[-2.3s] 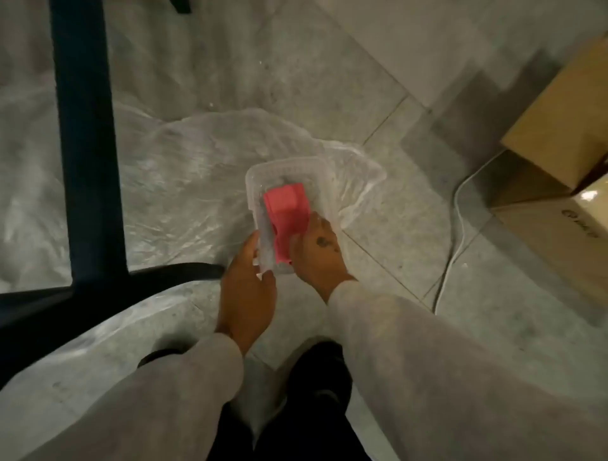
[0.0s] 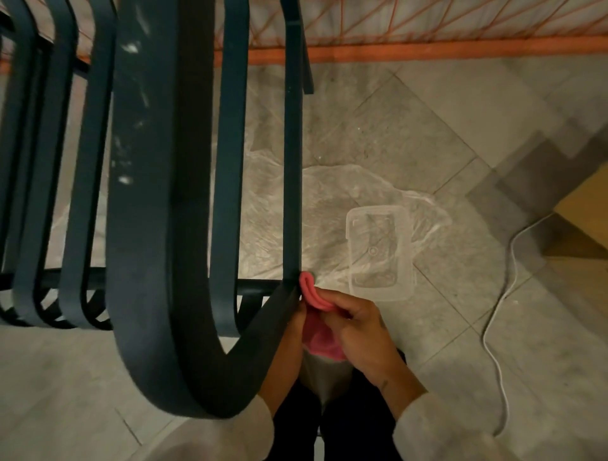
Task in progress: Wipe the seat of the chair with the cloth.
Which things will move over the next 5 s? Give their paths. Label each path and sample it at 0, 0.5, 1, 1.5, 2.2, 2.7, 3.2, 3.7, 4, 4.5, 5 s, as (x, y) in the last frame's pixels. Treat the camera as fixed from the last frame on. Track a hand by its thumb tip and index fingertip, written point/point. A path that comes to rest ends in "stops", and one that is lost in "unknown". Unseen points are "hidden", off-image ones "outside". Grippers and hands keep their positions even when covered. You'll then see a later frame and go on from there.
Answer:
pink cloth: (320, 321) (302, 334) (274, 408) outside outside outside outside (200, 287) (169, 173) outside (224, 167)
right hand: (325, 315)/(310, 292) (305, 334)/(299, 299) (267, 417)/(270, 350) outside/(214, 399) outside/(147, 449) unknown

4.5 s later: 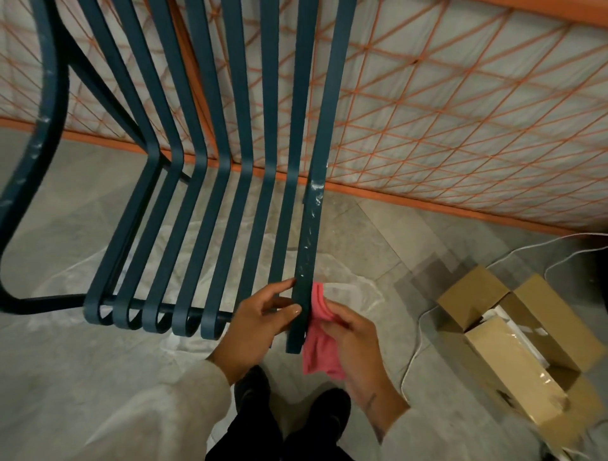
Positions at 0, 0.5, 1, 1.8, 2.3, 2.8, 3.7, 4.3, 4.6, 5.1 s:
pink cloth: (321, 335) (326, 276) (324, 286) (323, 294) (312, 286) (319, 291) (321, 297) (330, 261) (316, 269) (316, 280)
left hand: (297, 305)/(297, 275) (297, 305)/(294, 275) (295, 304)/(294, 278) (296, 306)/(293, 285) (297, 305)/(297, 288) (297, 306)/(296, 288) (299, 320)/(293, 286) (304, 276)/(300, 251) (304, 277)/(303, 252) (306, 276)/(302, 244)
right hand: (324, 320)/(313, 301) (325, 266)/(318, 244) (324, 272)/(314, 250) (326, 283)/(323, 248) (313, 312)/(299, 284) (323, 297)/(310, 267) (326, 299)/(315, 268) (337, 239)/(325, 214) (320, 270)/(305, 246) (320, 279)/(300, 254)

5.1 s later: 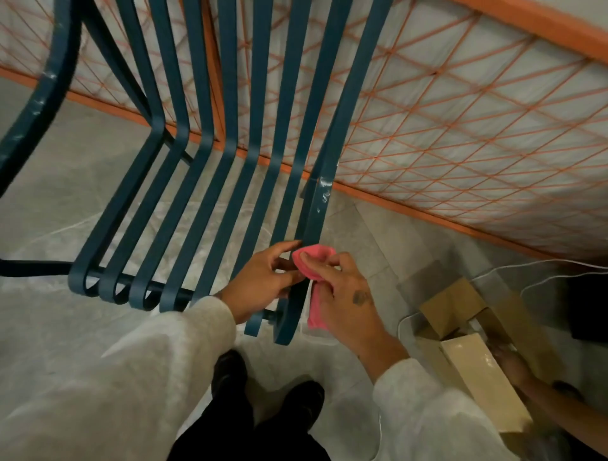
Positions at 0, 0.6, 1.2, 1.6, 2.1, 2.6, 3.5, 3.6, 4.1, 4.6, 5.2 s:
pink cloth: (316, 276) (316, 276) (318, 293) (350, 230) (336, 216) (331, 200) (329, 207) (328, 211) (351, 169) (342, 176) (343, 165)
left hand: (308, 271)/(306, 239) (310, 270)/(307, 232) (312, 269)/(308, 231) (313, 228)/(317, 200) (313, 225)/(316, 199) (313, 226)/(315, 204) (314, 226)/(318, 196) (313, 227)/(317, 198) (322, 207)/(320, 180) (321, 207)/(320, 187) (322, 206)/(319, 185)
right hand: (321, 276)/(304, 249) (323, 281)/(308, 255) (323, 282)/(304, 257) (357, 219)/(351, 188) (342, 211)/(338, 176) (331, 204)/(319, 179) (331, 208)/(323, 184) (329, 213)/(318, 186) (362, 159)/(352, 130) (335, 173)/(323, 163) (352, 167)/(336, 142)

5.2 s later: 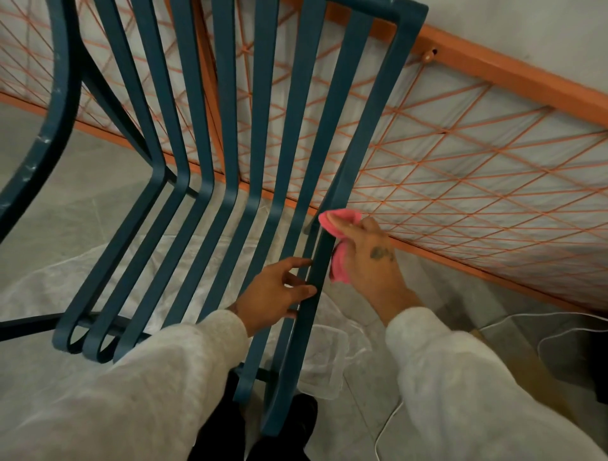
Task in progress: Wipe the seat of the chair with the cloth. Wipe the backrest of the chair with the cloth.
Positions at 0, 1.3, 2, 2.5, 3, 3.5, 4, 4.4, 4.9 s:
pink cloth: (340, 240) (334, 243) (324, 204) (307, 248) (281, 358) (292, 314) (309, 374) (374, 279) (427, 100)
left hand: (315, 287)/(315, 259) (316, 286)/(314, 259) (304, 332)/(302, 326) (294, 357)/(292, 352) (261, 397)/(275, 385) (245, 412)/(269, 398) (254, 358)/(262, 340) (283, 256)/(294, 242) (351, 111)/(353, 91)
right hand: (350, 242)/(334, 216) (334, 253)/(324, 221) (337, 216)/(310, 203) (317, 254)/(296, 257) (308, 402)/(273, 387) (307, 337)/(289, 316) (317, 349)/(280, 331) (378, 250)/(366, 217) (442, 68)/(451, 46)

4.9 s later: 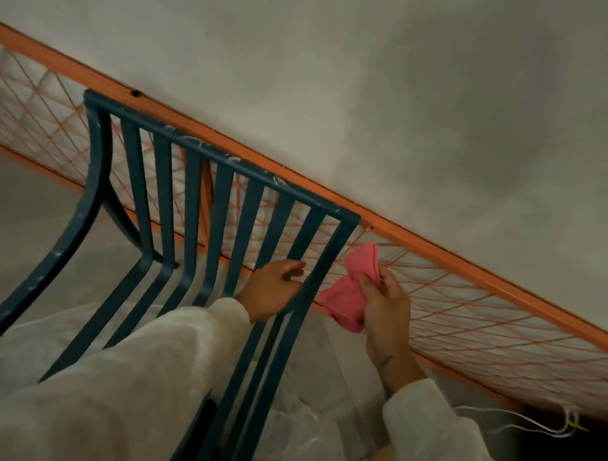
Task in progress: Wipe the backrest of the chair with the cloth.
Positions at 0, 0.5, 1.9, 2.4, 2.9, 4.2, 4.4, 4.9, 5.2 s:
pink cloth: (351, 288) (330, 272) (345, 216) (338, 209) (355, 226) (243, 257) (236, 231) (298, 212) (305, 198)
left hand: (303, 282)/(308, 261) (322, 250)/(341, 227) (278, 209)/(272, 191) (279, 200)/(284, 196) (282, 206)/(286, 198) (121, 180)/(132, 168) (125, 158)/(140, 153) (179, 157)/(186, 153) (186, 161)/(194, 156)
right hand: (361, 271)/(368, 255) (339, 259)/(339, 236) (344, 221)/(350, 191) (331, 246)/(324, 210) (349, 254)/(346, 222) (246, 242)/(265, 229) (243, 214)/(256, 207) (319, 189)/(318, 187) (306, 198)/(318, 177)

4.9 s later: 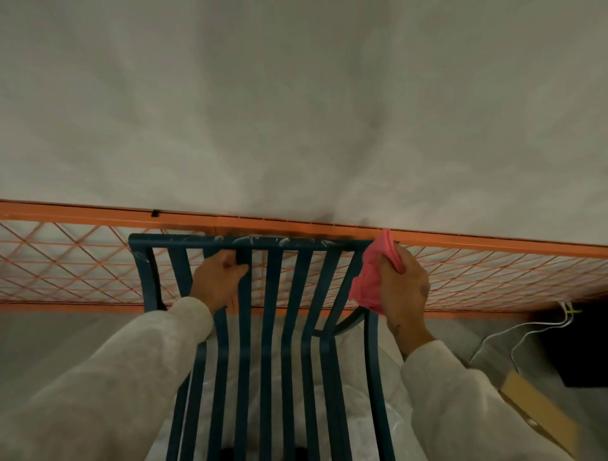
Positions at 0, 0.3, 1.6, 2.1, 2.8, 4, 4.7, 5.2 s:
pink cloth: (375, 273) (357, 251) (324, 260) (306, 255) (318, 250) (317, 245) (347, 254) (314, 253)
left hand: (245, 265)/(243, 256) (246, 263)/(246, 254) (240, 254)/(242, 260) stops
right hand: (384, 248)/(381, 247) (358, 251)/(361, 231) (326, 255)/(326, 234) (313, 254)/(297, 232) (326, 251)/(305, 233) (337, 269)/(311, 253) (358, 261)/(344, 233) (320, 263)/(304, 227)

